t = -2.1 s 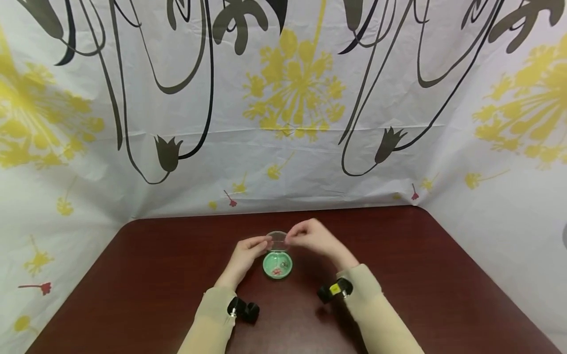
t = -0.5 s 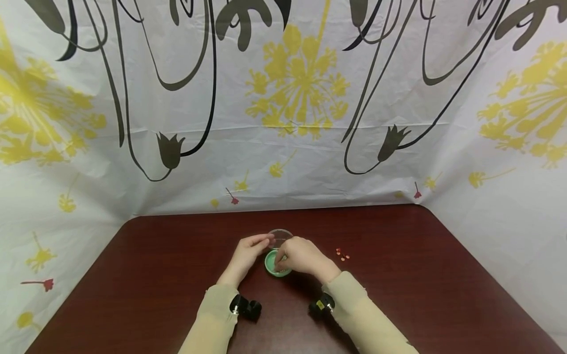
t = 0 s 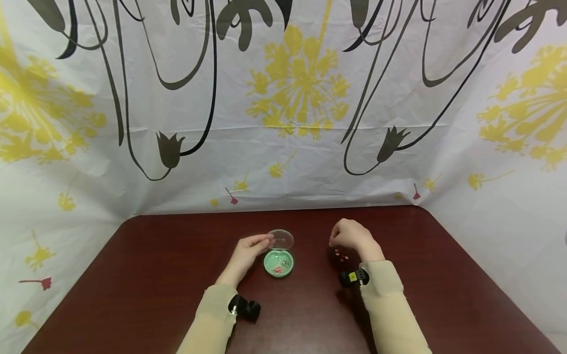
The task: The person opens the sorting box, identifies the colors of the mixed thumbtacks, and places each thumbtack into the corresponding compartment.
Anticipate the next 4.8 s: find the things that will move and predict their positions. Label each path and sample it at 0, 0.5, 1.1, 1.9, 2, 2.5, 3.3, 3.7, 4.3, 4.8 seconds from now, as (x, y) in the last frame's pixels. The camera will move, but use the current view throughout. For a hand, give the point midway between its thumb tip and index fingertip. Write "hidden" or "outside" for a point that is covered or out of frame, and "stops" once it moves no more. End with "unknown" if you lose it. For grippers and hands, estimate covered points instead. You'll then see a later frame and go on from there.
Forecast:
gold thumbtack: (337, 251) (336, 252) (336, 251) (327, 212) (328, 208) (347, 197) (293, 229) hidden hidden hidden
right hand: (339, 245) (346, 254) (345, 252) (332, 212) (333, 208) (352, 198) (299, 228) (283, 255) (280, 257) (301, 250)

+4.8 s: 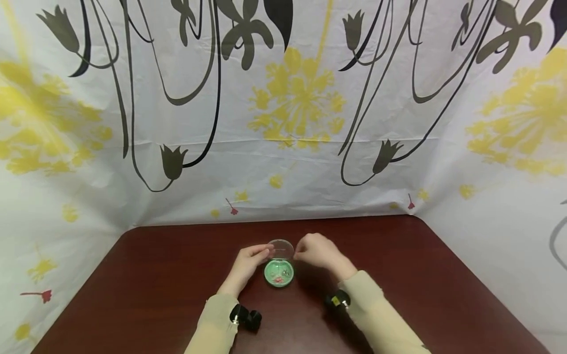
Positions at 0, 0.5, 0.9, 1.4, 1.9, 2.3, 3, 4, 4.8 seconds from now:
gold thumbtack: (346, 266) (346, 266) (346, 266) (333, 248) (306, 216) (303, 215) (277, 251) hidden hidden
right hand: (301, 258) (352, 266) (353, 266) (339, 247) (316, 220) (308, 217) (284, 251) (283, 266) (334, 259)

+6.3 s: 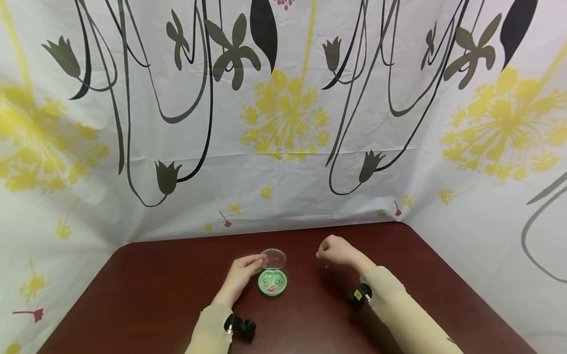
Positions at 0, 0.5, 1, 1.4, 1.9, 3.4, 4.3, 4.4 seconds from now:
gold thumbtack: (317, 256) (290, 240) (284, 238) (267, 268) hidden hidden hidden hidden
right hand: (324, 258) (296, 244) (289, 243) (272, 269) (277, 271) (335, 265) stops

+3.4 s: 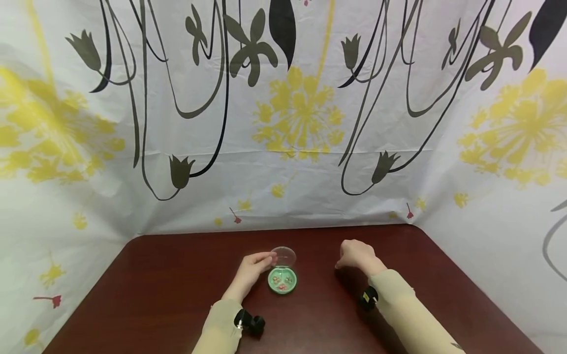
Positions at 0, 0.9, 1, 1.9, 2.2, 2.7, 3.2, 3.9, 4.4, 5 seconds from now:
small thumbtack: hidden hidden hidden (335, 262) (335, 262) (321, 240) (301, 225) (298, 224) (277, 267) hidden
right hand: (346, 266) (347, 269) (347, 267) (344, 263) (343, 264) (326, 241) (306, 228) (301, 228) (284, 268) (286, 269)

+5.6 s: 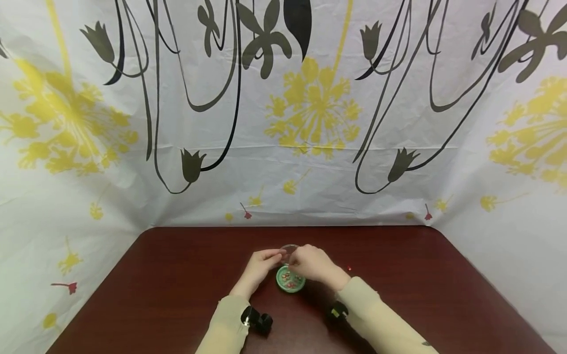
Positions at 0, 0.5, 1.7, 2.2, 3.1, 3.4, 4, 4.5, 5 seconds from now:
small thumbtack: hidden hidden (348, 266) (348, 267) (345, 252) (332, 228) (324, 218) (323, 217) (286, 264)
right hand: (298, 269) (354, 268) (353, 263) (355, 267) (349, 251) (336, 232) (330, 220) (329, 221) (290, 264)

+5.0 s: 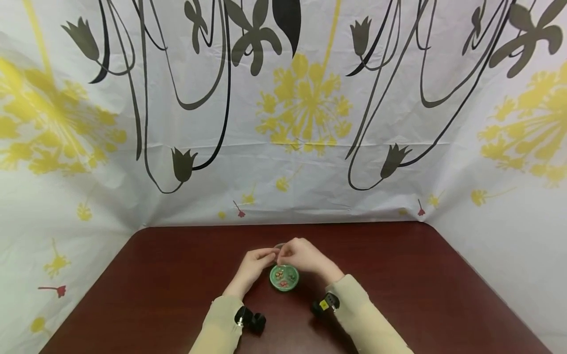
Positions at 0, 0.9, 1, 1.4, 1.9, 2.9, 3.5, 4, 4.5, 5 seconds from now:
red thumbtack: (337, 266) (337, 266) (337, 266) (336, 266) (336, 266) (327, 259) (331, 256) (328, 246) (325, 207) (331, 203)
right hand: (283, 262) (286, 273) (286, 274) (294, 261) (347, 262) (335, 258) (338, 254) (334, 245) (332, 211) (338, 205)

